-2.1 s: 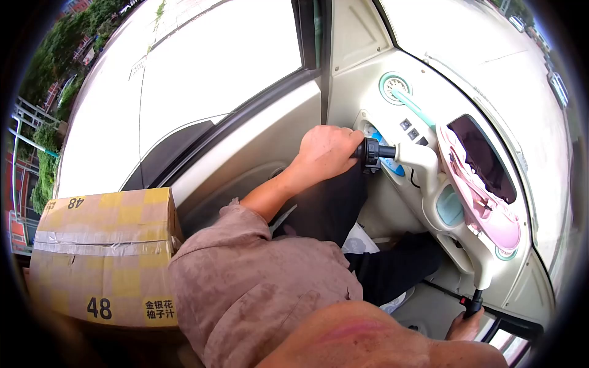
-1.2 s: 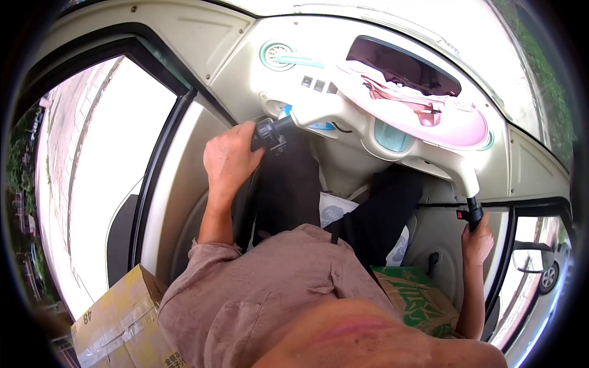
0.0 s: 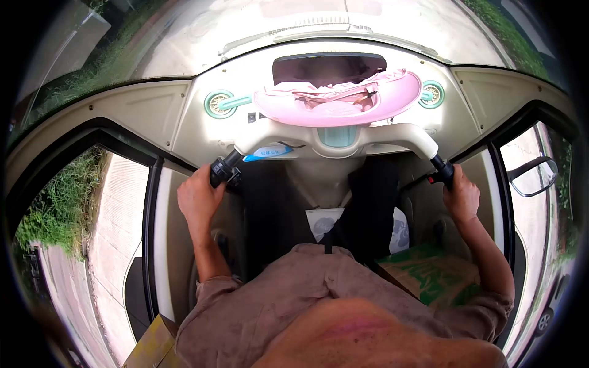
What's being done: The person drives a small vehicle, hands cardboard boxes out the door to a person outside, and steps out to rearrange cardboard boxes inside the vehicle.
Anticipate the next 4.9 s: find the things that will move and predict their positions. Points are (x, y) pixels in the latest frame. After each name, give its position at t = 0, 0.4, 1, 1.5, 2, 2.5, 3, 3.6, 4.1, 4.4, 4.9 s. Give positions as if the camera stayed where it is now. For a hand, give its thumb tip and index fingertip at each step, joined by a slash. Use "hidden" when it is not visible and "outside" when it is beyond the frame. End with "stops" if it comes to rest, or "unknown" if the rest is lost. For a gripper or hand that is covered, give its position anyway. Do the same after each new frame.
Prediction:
cream handlebar with black grips: (337, 140) (336, 139) (342, 139) (339, 138) (334, 139) (333, 138) (333, 138) (336, 140) (348, 139) stops
left hand: (220, 180)/(208, 175) (220, 184)/(208, 178) (223, 187)/(212, 181) (222, 187)/(212, 180) (223, 189)/(212, 183) (222, 191)/(212, 186) (224, 190)/(213, 185) (225, 192)/(214, 184) (226, 192)/(216, 184) (227, 195)/(217, 189) (230, 194)/(220, 187)

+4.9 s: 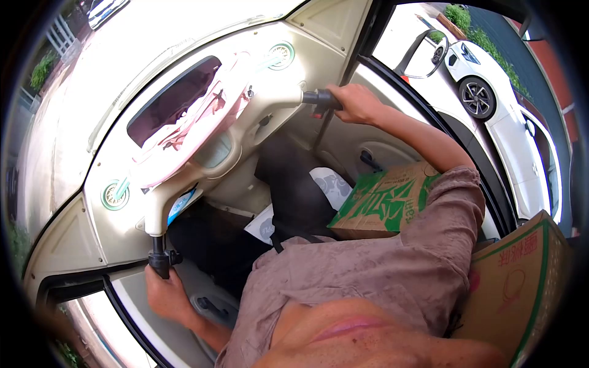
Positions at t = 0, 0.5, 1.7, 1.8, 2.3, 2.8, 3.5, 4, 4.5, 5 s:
cream handlebar with black grips: (216, 153) (201, 164) (199, 176) (199, 175) (200, 171) (207, 162) (210, 163) (212, 163) (213, 169) (213, 168)
left hand: (167, 267)/(155, 267) (172, 273)/(158, 276) (172, 274)/(161, 278) (176, 277)/(165, 281) (201, 290)/(186, 290) (216, 285)/(205, 288) (227, 283)/(215, 281) (230, 281)/(218, 277) (218, 283)/(208, 276) (201, 286)/(194, 286)
right hand: (340, 110)/(333, 95) (341, 103)/(330, 87) (342, 102)/(327, 86) (343, 97)/(328, 80) (332, 60)/(317, 49) (325, 46)/(310, 35) (320, 48)/(306, 39) (320, 57)/(304, 45) (332, 75)/(317, 58) (334, 82)/(324, 68)

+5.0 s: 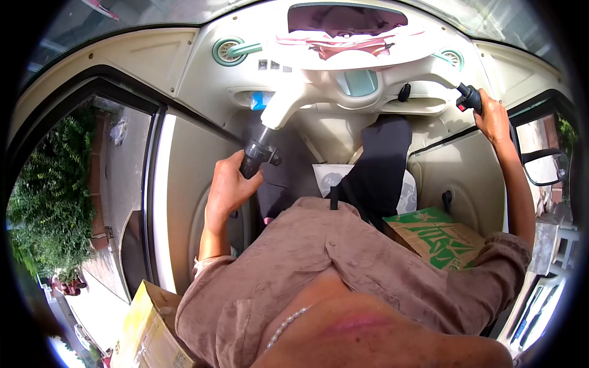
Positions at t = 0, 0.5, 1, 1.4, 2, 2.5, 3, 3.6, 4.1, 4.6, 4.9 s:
left hand: (257, 172)/(248, 167) (249, 155)/(239, 144) (230, 129)/(221, 122) (227, 129)/(220, 119) (220, 107)/(212, 100) (226, 123)/(217, 117) (228, 127)/(221, 119) (228, 125)/(220, 116) (229, 130)/(221, 123) (225, 123)/(218, 116) (225, 120)/(218, 113)
right hand: (479, 110)/(480, 93) (476, 113)/(479, 100) (469, 138)/(474, 124) (469, 144)/(473, 131) (460, 153)/(464, 138) (466, 140)/(470, 125) (470, 142)/(472, 130) (467, 139)/(469, 122) (469, 134)/(470, 120) (467, 141)/(466, 125) (465, 141)/(466, 127)

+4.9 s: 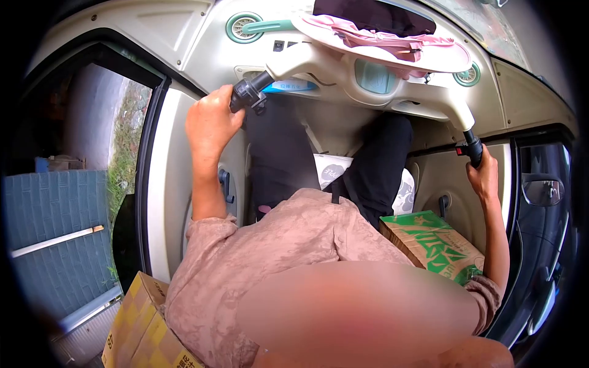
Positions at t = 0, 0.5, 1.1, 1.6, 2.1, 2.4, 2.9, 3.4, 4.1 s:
left hand: (236, 106)/(229, 98) (236, 106)/(227, 98) (235, 97)/(225, 57) (186, 225)/(73, 261) (168, 263)/(110, 330) (175, 237)/(118, 292) (135, 178)/(63, 163) (162, 266)/(160, 266) (181, 299)/(154, 312)
right hand: (473, 163)/(477, 150) (473, 165)/(476, 149) (493, 168)/(504, 149) unknown

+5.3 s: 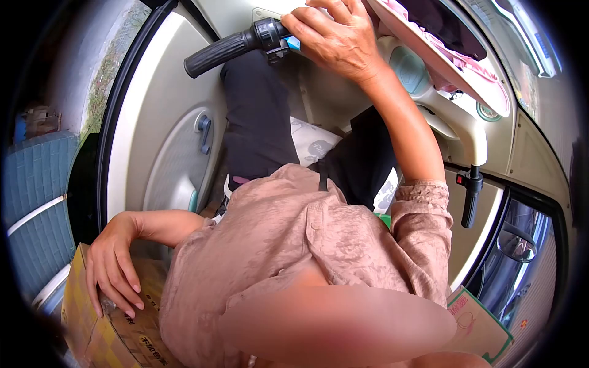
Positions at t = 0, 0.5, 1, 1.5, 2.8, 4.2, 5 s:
yellow checkered cardboard box: (115, 317) (115, 317) (115, 317) (115, 317) (115, 317) (115, 317) (134, 313)
left hand: (92, 281)/(105, 314) (99, 279)/(109, 314) (81, 284)/(89, 309) (76, 284)/(82, 307) (112, 289)/(126, 306) (117, 280)/(106, 290) (157, 285)/(147, 285)
right hand: (305, 32)/(292, 15) (306, 34)/(301, 25) (303, 33)/(289, 16) (304, 31)/(285, 14) (448, 98)/(459, 97) (296, 116)/(285, 94) (99, 248)/(91, 226)

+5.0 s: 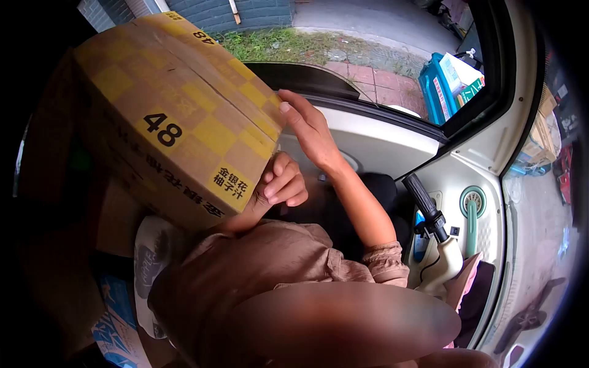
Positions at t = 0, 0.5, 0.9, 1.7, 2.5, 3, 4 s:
yellow checkered cardboard box: (179, 120) (176, 129) (188, 124) (257, 94) (257, 91) (271, 54) (335, 1)
left hand: (264, 180)/(274, 175) (194, 237)/(242, 185) (178, 225)/(220, 176) (185, 221)/(153, 162) (69, 110)/(85, 75) outside outside
right hand: (279, 107)/(284, 90) (260, 94)/(261, 93) (295, 88)/(287, 76) (372, 114)/(362, 91) (339, 97)/(334, 84) (416, 48)/(381, 26) (425, 24)/(391, 13)

